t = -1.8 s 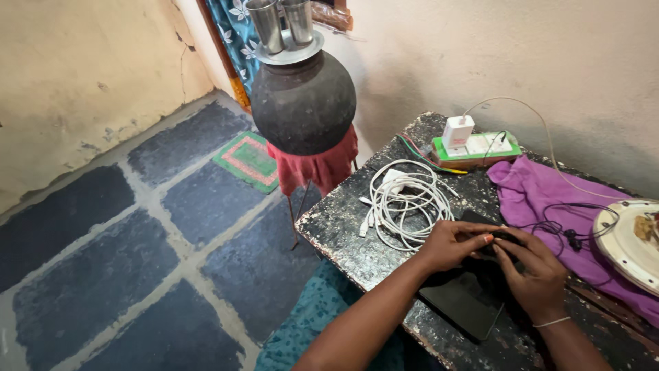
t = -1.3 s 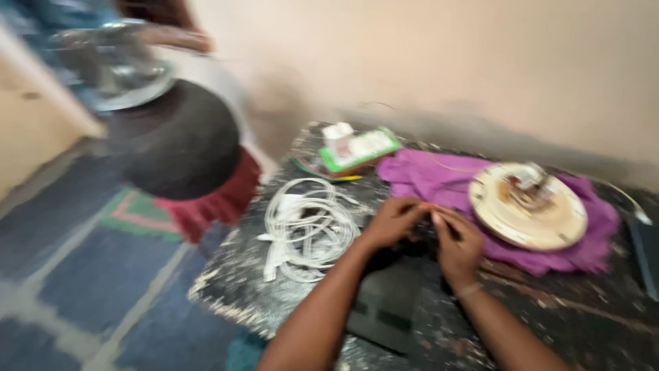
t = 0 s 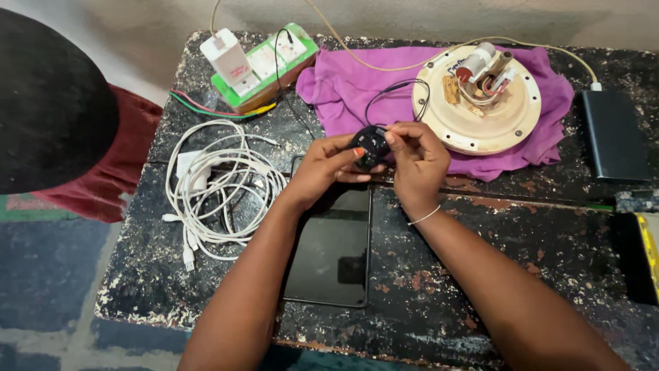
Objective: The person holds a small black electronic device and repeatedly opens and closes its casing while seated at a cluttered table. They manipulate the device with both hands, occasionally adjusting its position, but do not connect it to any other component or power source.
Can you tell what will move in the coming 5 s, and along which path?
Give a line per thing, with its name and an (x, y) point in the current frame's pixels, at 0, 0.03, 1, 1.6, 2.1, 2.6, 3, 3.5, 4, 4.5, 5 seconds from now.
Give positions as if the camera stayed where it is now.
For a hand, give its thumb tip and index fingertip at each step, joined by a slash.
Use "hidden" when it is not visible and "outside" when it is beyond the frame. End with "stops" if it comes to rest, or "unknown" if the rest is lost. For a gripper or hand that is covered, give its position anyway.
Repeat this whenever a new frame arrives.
small round black earbud case: (371, 146) (370, 146) (366, 143) (362, 132) (370, 145) (362, 137) (364, 139) (363, 140) stops
left hand: (361, 150)/(375, 138) (362, 150)/(375, 138) (358, 146)/(367, 143) (355, 140)/(365, 134) (356, 137)/(372, 128) (345, 131)/(358, 119) (349, 136)/(360, 122) (349, 138)/(360, 125) (348, 136)/(361, 125) (358, 150)/(362, 123) (355, 146)/(362, 127)
right hand: (390, 134)/(394, 133) (391, 134)/(394, 132) (383, 135)/(386, 119) (379, 141)/(382, 120) (388, 130)/(385, 119) (368, 151)/(374, 140) (369, 147)/(375, 138) (369, 148)/(373, 140) stops

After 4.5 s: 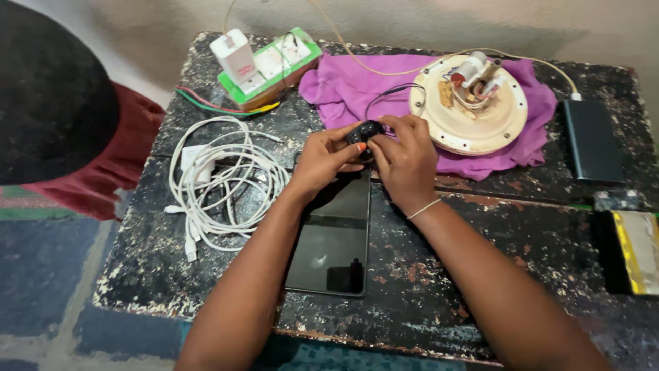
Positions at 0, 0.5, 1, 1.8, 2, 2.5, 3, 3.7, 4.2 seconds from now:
small round black earbud case: (366, 138) (363, 142) (372, 144) stops
left hand: (360, 148)/(365, 124) (358, 145)/(364, 128) (364, 145)/(372, 129) stops
right hand: (372, 145)/(374, 135) (373, 148)/(378, 136) (512, 137)/(519, 133) (508, 144)/(509, 137) (520, 139)/(516, 133) (515, 145)/(510, 142) (504, 155)/(505, 147) (500, 161)/(505, 157) (489, 167)/(495, 162)

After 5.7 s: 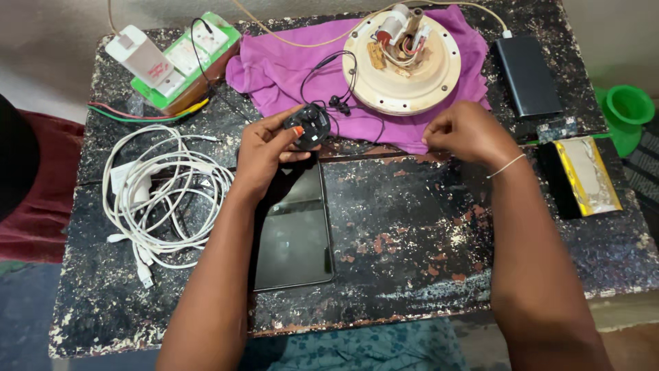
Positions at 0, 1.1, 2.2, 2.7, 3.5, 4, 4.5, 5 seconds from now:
small round black earbud case: (308, 126) (309, 127) (330, 140) (339, 146) (339, 148) stops
left hand: (297, 130)/(303, 108) (299, 132)/(305, 109) (316, 138)/(326, 120) (322, 145)/(336, 126) (325, 151)/(339, 129) (327, 152)/(340, 131) (326, 152)/(338, 135) (326, 155)/(340, 137)
right hand: (429, 142)/(429, 141) (421, 133)/(423, 133) (358, 136)/(358, 128) (339, 157)/(342, 145) (342, 160)/(344, 149) (342, 158)/(344, 148) (341, 160)/(344, 151) (341, 162)/(345, 155)

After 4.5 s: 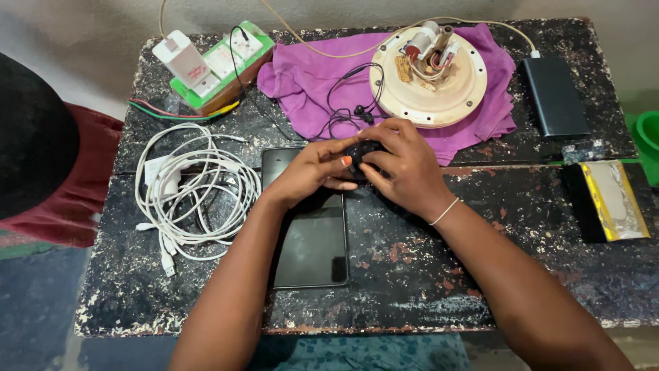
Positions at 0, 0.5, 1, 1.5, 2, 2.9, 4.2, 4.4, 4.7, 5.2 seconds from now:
left hand: (349, 159)/(362, 145) (349, 162)/(363, 146) (348, 160)/(361, 139) (345, 157)/(360, 137) (346, 158)/(361, 138) (352, 165)/(362, 131) (351, 173)/(364, 144) (350, 171)/(365, 144) (342, 166)/(357, 134) (343, 163)/(354, 128)
right hand: (364, 168)/(368, 159) (364, 170)/(369, 163) (364, 168)/(369, 161) (364, 168)/(364, 160) (366, 169)/(366, 161) (371, 167)/(365, 156) (365, 173)/(373, 166) (364, 174)/(369, 163) (374, 170)/(380, 159) (466, 143)/(464, 140)

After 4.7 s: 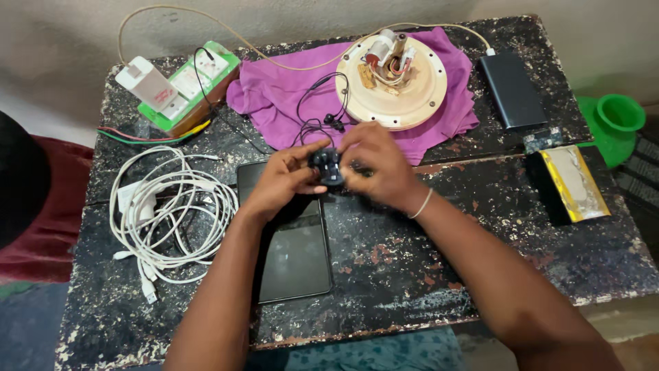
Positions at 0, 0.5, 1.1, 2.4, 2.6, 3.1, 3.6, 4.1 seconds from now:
small round black earbud case: (326, 167) (329, 161) (332, 159) (320, 156) (320, 157) (328, 146) (333, 156) (332, 157)
left hand: (316, 173)/(327, 142) (316, 171)/(323, 136) (318, 169)/(324, 136) (305, 160)/(324, 141) (308, 158)/(324, 134) (312, 157)/(325, 152) (325, 170)/(324, 148) (325, 172)/(324, 149)
right hand: (345, 174)/(349, 163) (432, 140)/(430, 137) (422, 142)/(421, 141) (340, 172)/(332, 150) (332, 180)/(323, 165) (330, 180)/(326, 165) (341, 161)/(340, 146) (338, 165)/(337, 150)

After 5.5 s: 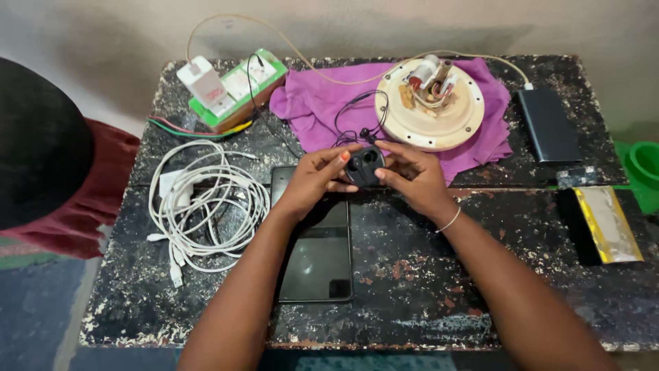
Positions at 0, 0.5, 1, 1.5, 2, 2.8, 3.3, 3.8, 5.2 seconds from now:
small round black earbud case: (364, 166) (360, 148) (359, 138) (362, 125) (351, 126) (359, 136) (353, 138) (352, 137) (354, 122)
left hand: (346, 157)/(359, 150) (344, 143)/(351, 137) (345, 133)/(360, 125) (349, 131)/(364, 128) (327, 127)/(348, 129) (344, 135)/(348, 138) (342, 133)/(351, 138) (340, 135)/(349, 132) (350, 142)/(347, 132)
right hand: (379, 177)/(377, 145) (369, 156)/(377, 133) (370, 141)/(371, 119) (360, 133)/(371, 105) (347, 146)/(353, 119) (381, 132)/(379, 119) (374, 132)/(370, 119) (374, 132)/(366, 119) (363, 135)/(372, 127)

